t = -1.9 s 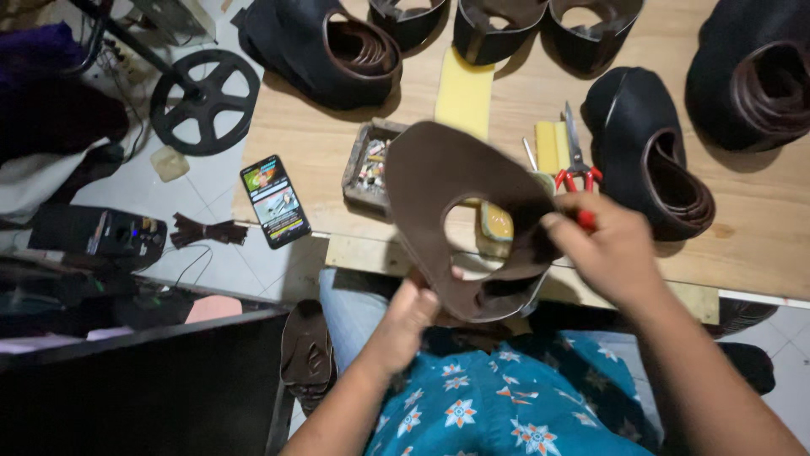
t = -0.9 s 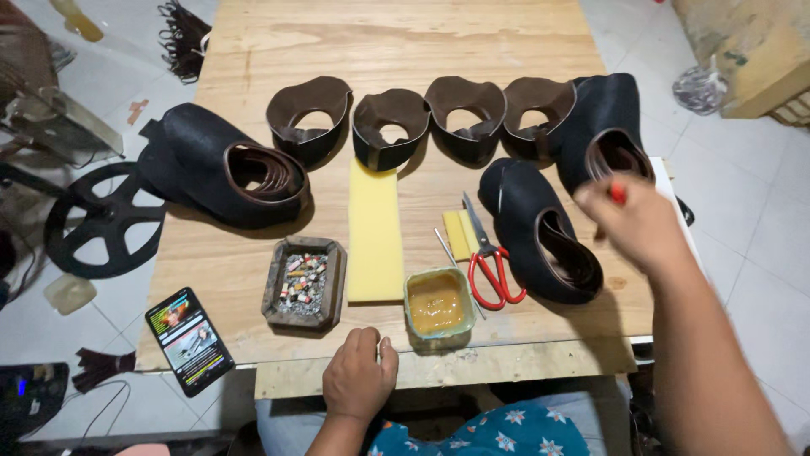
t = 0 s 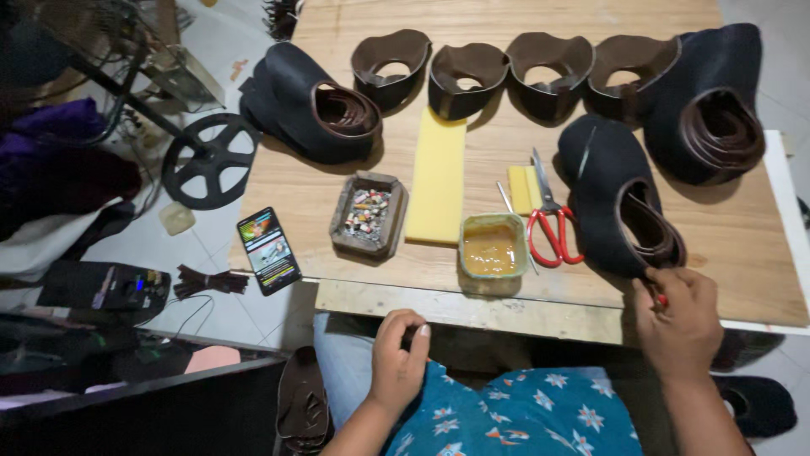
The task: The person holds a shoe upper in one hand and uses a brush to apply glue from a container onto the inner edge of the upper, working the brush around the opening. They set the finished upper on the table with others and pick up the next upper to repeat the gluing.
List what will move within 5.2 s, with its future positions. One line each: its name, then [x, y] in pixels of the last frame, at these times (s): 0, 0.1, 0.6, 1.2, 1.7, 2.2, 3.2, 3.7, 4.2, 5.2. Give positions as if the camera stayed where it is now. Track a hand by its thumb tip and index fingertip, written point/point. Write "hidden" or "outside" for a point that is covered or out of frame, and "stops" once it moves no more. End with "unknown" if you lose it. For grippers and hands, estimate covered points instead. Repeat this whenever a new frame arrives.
black shoe upper with brown lining: [616, 196] [616, 196] [632, 201] [708, 204] [663, 217] [577, 247] [391, 299] [389, 299] [382, 314] [394, 310]
red-handled glue brush: [657, 296] [655, 293] [657, 303] [723, 330] [718, 364] [665, 356] [491, 327] [494, 324] [479, 323] [515, 237]
left hand: [424, 329]/[421, 324] [427, 335]/[424, 330] [436, 342]/[437, 343] [449, 349]/[446, 339] [418, 294]/[420, 294] [441, 327]/[433, 330] [436, 333]/[448, 291] [452, 319]/[453, 316] [437, 315]/[434, 310] [430, 287]/[421, 267]
right hand: [636, 282]/[652, 277] [634, 280]/[651, 273] [635, 290]/[654, 285] [687, 301]/[712, 302] [708, 332]/[721, 335] [643, 341]/[650, 327] [465, 338]/[475, 312] [468, 332]/[472, 312] [469, 325]/[473, 309] [510, 221]/[514, 222]

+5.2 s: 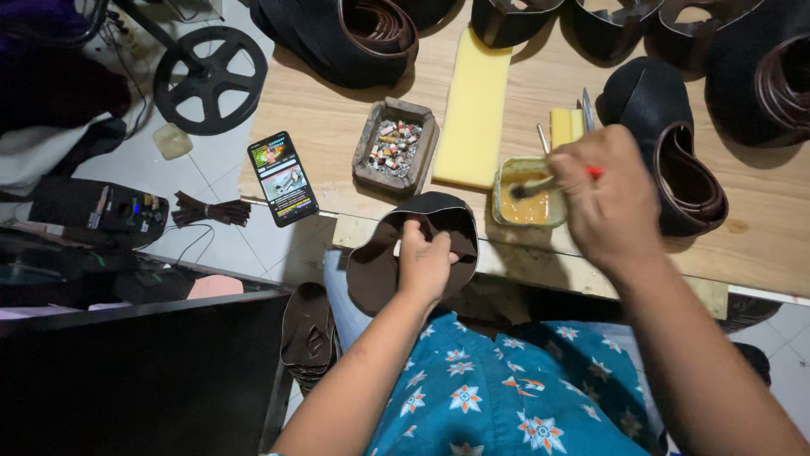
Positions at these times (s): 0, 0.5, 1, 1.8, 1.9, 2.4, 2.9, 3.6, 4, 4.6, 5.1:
black shoe upper with brown lining: [408, 253] [421, 248] [425, 251] [422, 252] [421, 252] [429, 248] [432, 249] [431, 254] [430, 251] [437, 254] [432, 258]
red-handled glue brush: [557, 181] [533, 197] [525, 232] [472, 222] [470, 225] [562, 196] [504, 241] [489, 241] [512, 252] [586, 198] [462, 227]
left hand: [447, 232]/[438, 210] [448, 228]/[438, 214] [447, 229]/[437, 221] [445, 233]/[439, 214] [447, 230]/[442, 215] [453, 237]/[447, 241] [454, 235]/[446, 240] [466, 238]/[463, 229] [461, 238]/[458, 226] [446, 226]/[444, 219] [447, 231]/[444, 232]
right hand: [556, 162]/[557, 165] [526, 204]/[531, 190] [527, 242]/[528, 225] [471, 236]/[472, 216] [469, 237]/[472, 220] [563, 189]/[567, 189] [511, 249]/[515, 235] [483, 256]/[488, 238] [517, 234]/[519, 237] [578, 199]/[584, 193] [463, 234]/[463, 218]

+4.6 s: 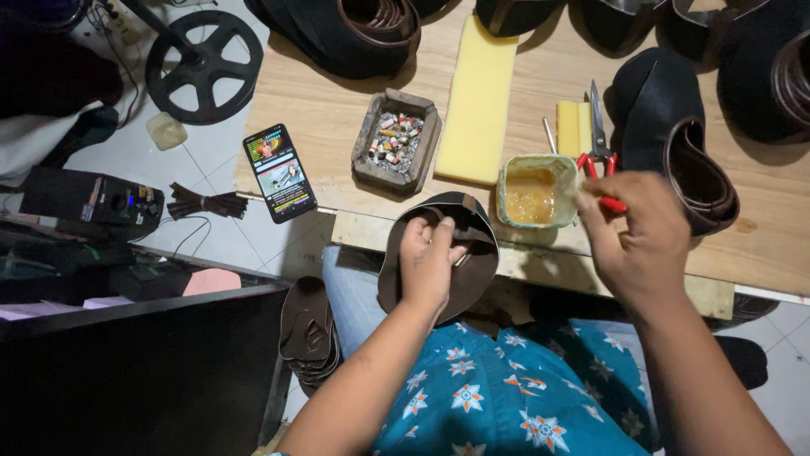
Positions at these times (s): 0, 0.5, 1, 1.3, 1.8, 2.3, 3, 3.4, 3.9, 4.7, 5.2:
red-handled glue brush: [595, 199] [465, 227] [464, 218] [566, 180] [548, 213] [456, 217] [453, 225] [466, 221] [463, 238] [466, 241] [471, 225]
left hand: [448, 224]/[446, 217] [448, 229]/[446, 230] [449, 231]/[446, 222] [447, 231]/[443, 226] [435, 218]/[432, 217] [441, 227]/[429, 217] [443, 229]/[437, 228] [435, 225]/[437, 219] [420, 223]/[425, 226] [415, 224]/[416, 233] [421, 223]/[420, 233]
right hand: [587, 200]/[592, 193] [465, 235]/[465, 218] [471, 223]/[466, 213] [562, 182]/[567, 179] [550, 214]/[552, 203] [454, 229]/[453, 212] [456, 237]/[457, 223] [472, 227]/[474, 216] [468, 247]/[469, 237] [466, 248]/[471, 239] [474, 229]/[466, 203]

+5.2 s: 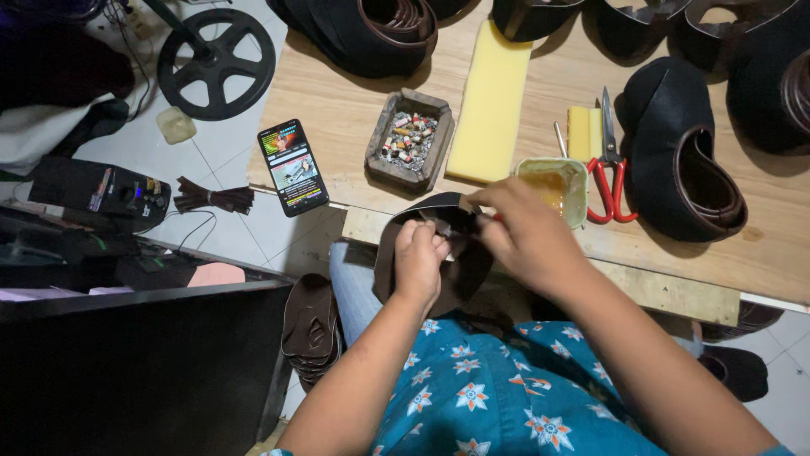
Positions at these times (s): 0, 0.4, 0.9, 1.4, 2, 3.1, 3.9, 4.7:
black shoe upper with brown lining: [434, 251] [433, 259] [510, 255] [476, 240] [386, 201] [458, 176] [438, 167] [503, 170]
red-handled glue brush: [483, 222] [523, 213] [684, 240] [650, 245] [522, 244] [625, 208] [525, 250] [494, 254]
left hand: [430, 221]/[429, 231] [443, 244]/[441, 248] [328, 230]/[322, 223] [355, 267]/[370, 258] [457, 244]/[446, 239] [457, 250]/[445, 231] [446, 224]/[447, 223] [461, 227]/[444, 217]
right hand: [486, 226]/[480, 201] [509, 220]/[520, 207] [654, 229]/[641, 215] [625, 234]/[611, 227] [495, 242]/[506, 227] [644, 197]/[621, 187] [532, 266]/[532, 249] [488, 261]/[490, 249]

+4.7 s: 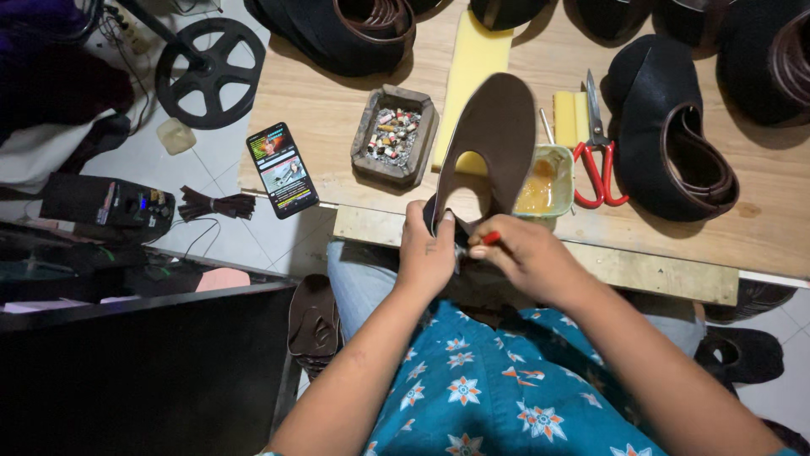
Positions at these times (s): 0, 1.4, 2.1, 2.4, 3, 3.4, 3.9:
black shoe upper with brown lining: [487, 158] [418, 161] [386, 162] [415, 155] [439, 178] [442, 185] [411, 174]
red-handled glue brush: [480, 242] [485, 243] [557, 222] [456, 261] [467, 270] [476, 274] [513, 267]
left hand: [448, 217]/[431, 209] [408, 212]/[384, 213] [393, 217]/[422, 222] [415, 224]/[435, 222] [399, 242]/[427, 239] [388, 238]/[427, 238] [380, 239]/[411, 229]
right hand: [473, 249]/[476, 237] [484, 236]/[489, 229] [566, 224]/[564, 210] [461, 274]/[459, 257] [474, 282]/[468, 268] [497, 284]/[487, 278] [530, 273]/[526, 260]

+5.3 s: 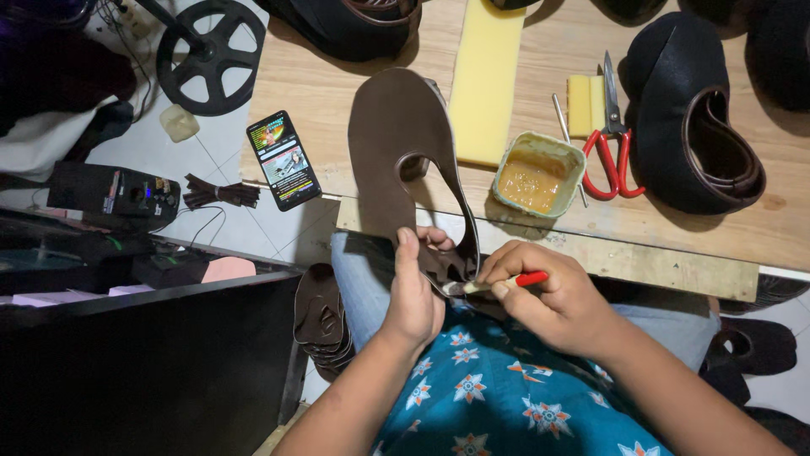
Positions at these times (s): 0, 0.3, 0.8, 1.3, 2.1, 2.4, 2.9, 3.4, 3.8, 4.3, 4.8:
black shoe upper with brown lining: [410, 175] [421, 191] [437, 203] [441, 206] [418, 212] [420, 157] outside outside outside stops
black shoe upper with brown lining: [690, 111] [690, 111] [690, 111] [690, 111] [690, 111] [690, 111] [690, 111] [690, 111] [690, 111] [690, 111] [727, 120]
red-handled glue brush: [494, 284] [488, 276] [531, 237] [501, 264] [679, 220] [668, 226] [761, 228] [755, 204] [752, 209] [772, 220] [770, 244]
left hand: [399, 234]/[435, 238] [416, 240]/[448, 243] [440, 272]/[432, 250] [448, 278]/[436, 259] [418, 284]/[422, 253] [438, 249]/[429, 201] [485, 24]/[489, 4] outside outside [455, 165]/[462, 175] [455, 251]/[461, 271]
right hand: [500, 288]/[498, 286] [486, 286]/[481, 275] [549, 248]/[540, 238] [496, 278]/[496, 261] [716, 232]/[701, 216] [655, 230]/[658, 208] [720, 237]/[759, 234] [714, 231]/[754, 205] [715, 234]/[754, 209] [744, 214]/[767, 204] [725, 232]/[752, 220]

